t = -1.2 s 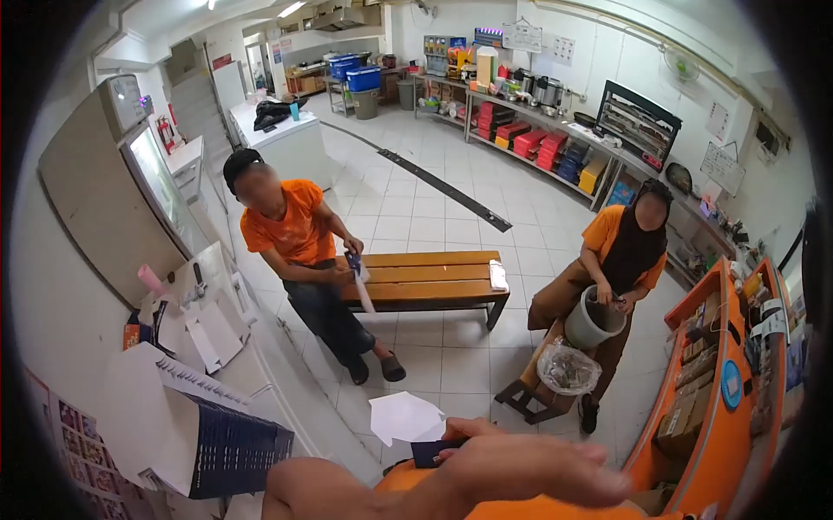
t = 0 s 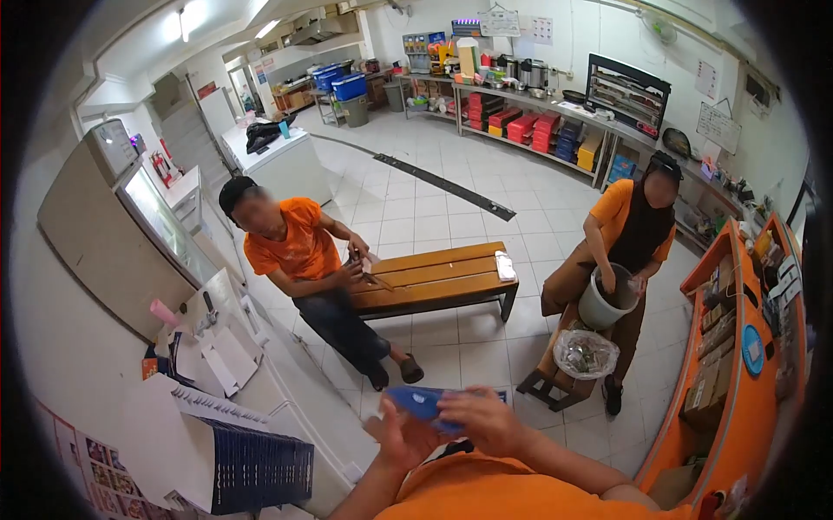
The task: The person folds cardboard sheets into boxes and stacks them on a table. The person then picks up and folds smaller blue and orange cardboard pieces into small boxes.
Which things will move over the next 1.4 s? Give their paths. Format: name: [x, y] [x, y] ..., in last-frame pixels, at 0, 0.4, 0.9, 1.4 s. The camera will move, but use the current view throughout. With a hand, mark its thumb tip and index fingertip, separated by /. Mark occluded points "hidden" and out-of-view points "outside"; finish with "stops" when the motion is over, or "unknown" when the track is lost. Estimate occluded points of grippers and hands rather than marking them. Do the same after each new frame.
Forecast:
blue and white cardboard box blank: [423, 406] [402, 417] [409, 417] [405, 412]
left hand: [409, 399]/[435, 389] [424, 408]/[434, 403] stops
right hand: [466, 414]/[457, 398] [450, 417]/[445, 388] [448, 418]/[438, 398] [458, 425]/[439, 414]

